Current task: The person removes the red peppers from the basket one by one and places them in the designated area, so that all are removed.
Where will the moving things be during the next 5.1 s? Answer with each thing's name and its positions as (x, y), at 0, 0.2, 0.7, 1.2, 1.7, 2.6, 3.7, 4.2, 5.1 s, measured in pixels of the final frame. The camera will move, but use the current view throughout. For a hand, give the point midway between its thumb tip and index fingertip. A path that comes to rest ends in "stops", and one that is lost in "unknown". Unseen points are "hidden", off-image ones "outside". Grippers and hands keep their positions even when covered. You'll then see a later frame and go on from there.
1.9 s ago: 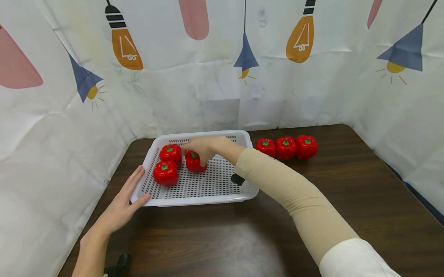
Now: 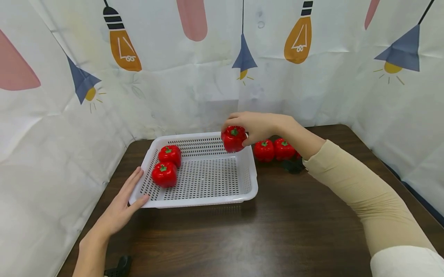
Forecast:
red bell pepper: (234, 138) (239, 139) (254, 139) (267, 146) (274, 157) (273, 174) (270, 167) (269, 167) (268, 163)
right hand: (226, 142) (232, 143) (247, 142) (260, 148) (269, 160) (266, 177) (263, 171) (262, 170) (237, 148)

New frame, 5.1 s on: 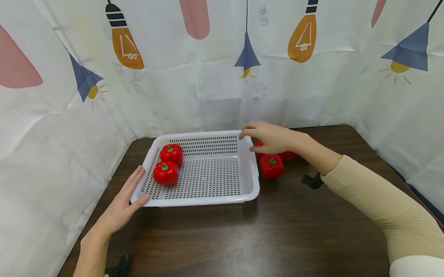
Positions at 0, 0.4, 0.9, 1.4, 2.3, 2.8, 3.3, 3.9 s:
red bell pepper: (166, 173) (166, 173) (166, 173) (166, 173) (165, 175) (167, 176) (171, 177) (181, 178)
right hand: (239, 147) (219, 147) (197, 153) (173, 166) (156, 177) (154, 177) (158, 180) (169, 181)

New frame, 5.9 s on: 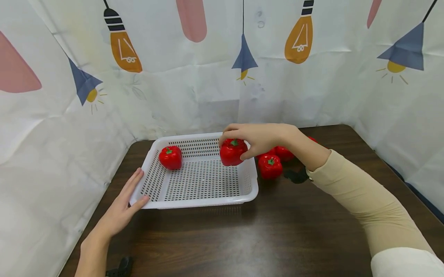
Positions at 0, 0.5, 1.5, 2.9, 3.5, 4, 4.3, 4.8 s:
red bell pepper: (233, 152) (251, 147) (288, 149) (302, 172) (297, 168) (295, 167) stops
right hand: (225, 156) (243, 151) (281, 151) (294, 175) (292, 170) (289, 170) (288, 169) (287, 164)

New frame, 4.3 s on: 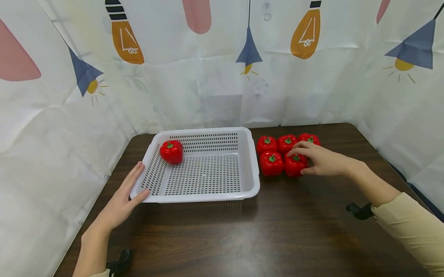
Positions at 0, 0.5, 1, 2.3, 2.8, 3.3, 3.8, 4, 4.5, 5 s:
right hand: (290, 167) (289, 161) (267, 144) (189, 135) (170, 148) (162, 155) (161, 154) (160, 155) (158, 157) (159, 159)

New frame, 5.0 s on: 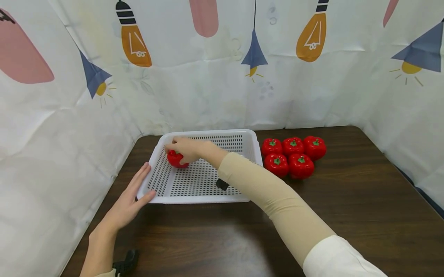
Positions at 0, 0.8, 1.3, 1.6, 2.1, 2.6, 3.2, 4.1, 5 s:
red bell pepper: (178, 158) (184, 161) (194, 165) (199, 167) (211, 170) (216, 172) (225, 165) (251, 151) (291, 142)
right hand: (165, 160) (171, 164) (182, 167) (188, 169) (200, 173) (205, 176) (214, 170) (243, 155) (285, 146)

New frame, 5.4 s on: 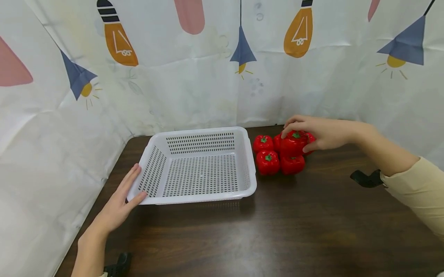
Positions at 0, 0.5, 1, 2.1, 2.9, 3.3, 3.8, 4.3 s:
red bell pepper: (294, 142) (307, 139) (320, 143) (323, 164) (316, 161) stops
right hand: (288, 146) (303, 143) (315, 147) (318, 167) (313, 164) stops

